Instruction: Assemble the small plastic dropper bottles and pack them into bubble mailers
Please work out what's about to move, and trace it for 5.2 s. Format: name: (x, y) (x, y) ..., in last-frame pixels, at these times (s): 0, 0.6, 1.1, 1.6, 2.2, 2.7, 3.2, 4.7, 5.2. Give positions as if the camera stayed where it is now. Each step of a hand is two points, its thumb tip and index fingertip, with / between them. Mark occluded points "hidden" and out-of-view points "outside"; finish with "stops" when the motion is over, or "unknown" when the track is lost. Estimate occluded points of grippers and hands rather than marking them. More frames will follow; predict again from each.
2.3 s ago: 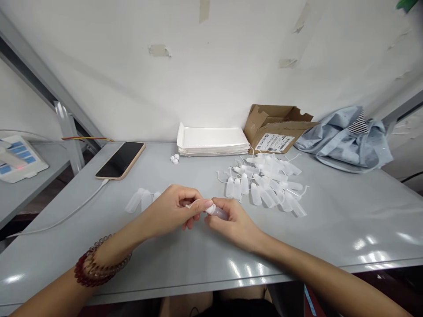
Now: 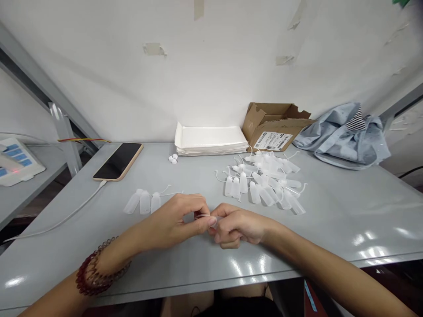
translucent plastic dropper bottle: (217, 224) (220, 220) (220, 223) (245, 170) hidden hidden hidden hidden hidden
translucent plastic dropper bottle: (156, 203) (156, 203) (156, 203) (156, 203) (156, 203) (156, 203) (147, 208) (195, 213) (193, 214)
small white nozzle cap: (211, 220) (212, 217) (212, 221) (241, 163) hidden hidden hidden hidden hidden
small white nozzle cap: hidden hidden hidden hidden (173, 164) (167, 162) (170, 158) (198, 191) (197, 195)
left hand: (213, 219)/(203, 232) (211, 221)/(216, 221) (212, 225)/(207, 231) (165, 163)/(175, 159) (172, 164)/(178, 165) (167, 164)/(168, 164) (171, 161)/(171, 161) (201, 188)/(198, 194) (200, 194)/(198, 199)
right hand: (217, 241)/(227, 232) (223, 235)/(230, 228) (220, 241)/(228, 234) (237, 171)/(245, 179) (241, 172)/(252, 165) (162, 223)/(162, 195) (153, 223)/(150, 190) (212, 219)/(198, 206) (207, 221)/(199, 202)

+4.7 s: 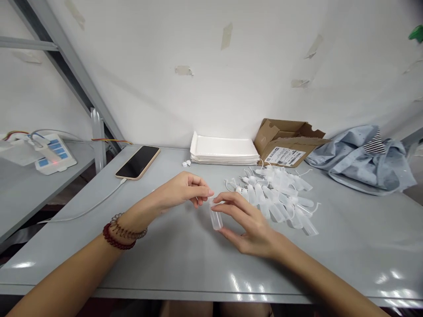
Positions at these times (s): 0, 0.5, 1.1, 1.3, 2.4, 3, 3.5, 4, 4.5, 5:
translucent plastic dropper bottle: (215, 217) (214, 217) (217, 218) (220, 220) (220, 214) (218, 210) (218, 205) (216, 209) (218, 210) (222, 219)
small white nozzle cap: (211, 198) (210, 201) (211, 199) (213, 199) (213, 202) (211, 203) (213, 200) (210, 203) (211, 204) (216, 209)
left hand: (214, 195)/(210, 201) (214, 201)/(211, 206) (211, 202)/(213, 201) (210, 202)/(214, 203) (217, 196)/(209, 206) (215, 198)/(198, 208) (219, 196)/(209, 206) (218, 193)/(203, 206) (219, 192)/(195, 201) (218, 200)/(194, 207)
right hand: (223, 227)/(212, 212) (218, 228)/(213, 208) (220, 242)/(217, 226) (224, 246)/(222, 224) (222, 217)/(220, 219) (225, 217)/(215, 216) (224, 208)/(221, 210) (220, 214)/(216, 216) (219, 215)/(215, 219) (218, 215)/(220, 208)

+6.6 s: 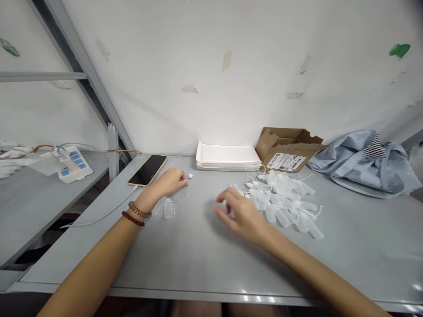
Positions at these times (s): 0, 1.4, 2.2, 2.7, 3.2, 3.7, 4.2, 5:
translucent plastic dropper bottle: (168, 209) (170, 210) (220, 204) (220, 209) (219, 214) (218, 204) (223, 203) (223, 210)
small white nozzle cap: (185, 180) hidden (213, 183) (216, 192) (215, 200) (213, 192) (216, 195) (214, 201)
left hand: (187, 182)/(183, 185) (187, 181)/(187, 176) (215, 181)/(211, 189) (220, 188)/(213, 199) (220, 198)/(211, 204) (217, 192)/(212, 197) (220, 194)/(221, 197) (216, 203)/(220, 203)
right hand: (218, 208)/(217, 204) (165, 226)/(168, 201) (219, 214)/(217, 193) (218, 222)/(217, 198) (217, 230)/(218, 208) (221, 219)/(219, 199) (222, 210)/(219, 219) (226, 210)/(215, 217)

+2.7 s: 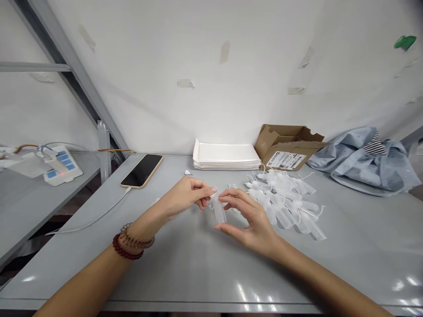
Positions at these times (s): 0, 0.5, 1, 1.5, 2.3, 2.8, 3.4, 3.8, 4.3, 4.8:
translucent plastic dropper bottle: (219, 212) (218, 218) (217, 208) (222, 206) (222, 214) (222, 213) (223, 206) (223, 205) (225, 206) (220, 212)
small white nozzle cap: (214, 194) (214, 202) (212, 194) (215, 197) (213, 204) (215, 204) (217, 200) (217, 198) (218, 200) (214, 204)
left hand: (219, 189)/(211, 201) (219, 200)/(210, 207) (215, 194)/(211, 199) (219, 197)/(220, 199) (215, 206)/(219, 206) (220, 200)/(214, 209) (221, 197)/(209, 209) (221, 195)/(213, 204) (222, 195)/(211, 209) (221, 201)/(216, 209)
right hand: (217, 227)/(216, 201) (216, 235)/(217, 212) (220, 223)/(218, 202) (221, 214)/(218, 223) (226, 214)/(214, 221) (225, 211)/(214, 217) (225, 211)/(218, 208) (225, 203)/(223, 217) (224, 210)/(220, 213) (222, 209)/(213, 222)

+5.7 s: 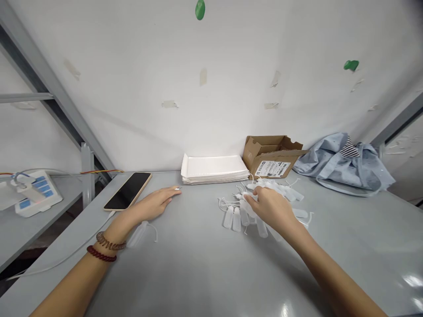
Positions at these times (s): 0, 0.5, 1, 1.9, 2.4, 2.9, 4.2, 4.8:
translucent plastic dropper bottle: (137, 234) (137, 234) (134, 238) (193, 228) (196, 229) (199, 222) (203, 218) (206, 221)
small white nozzle cap: (177, 188) (159, 197) (148, 196) (164, 202) (188, 207) (191, 206) (197, 207) (202, 211)
left hand: (172, 197)/(181, 192) (166, 196)/(171, 197) (160, 194)/(164, 194) (177, 201)/(181, 198) (198, 201)/(200, 197) (197, 201)/(199, 197) (200, 202)/(203, 200) (201, 206)/(200, 205)
right hand: (249, 194)/(255, 201) (174, 240)/(173, 229) (120, 258)/(144, 225) (198, 237)/(192, 206) (196, 244)/(196, 208) (200, 232)/(200, 208) (203, 224)/(202, 238) (205, 227)/(204, 239)

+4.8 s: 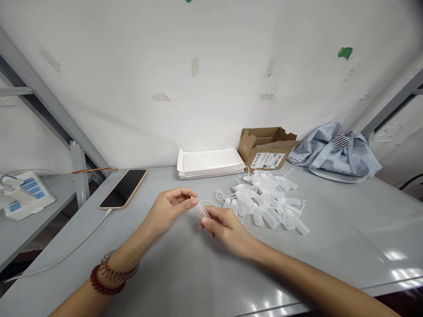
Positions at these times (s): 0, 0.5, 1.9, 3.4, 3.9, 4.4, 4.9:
translucent plastic dropper bottle: (203, 213) (204, 207) (211, 211) (246, 191) (249, 191) (247, 189) (246, 186)
small white nozzle cap: (197, 203) (196, 201) (200, 208) (238, 188) stops
left hand: (199, 199)/(197, 198) (199, 197)/(190, 211) (202, 202)/(194, 220) unknown
right hand: (202, 220)/(202, 231) (205, 215)/(204, 216) (214, 204)/(216, 219) (243, 191)/(239, 188) (247, 190)/(243, 186) (246, 191)/(240, 190) (250, 189)/(244, 185)

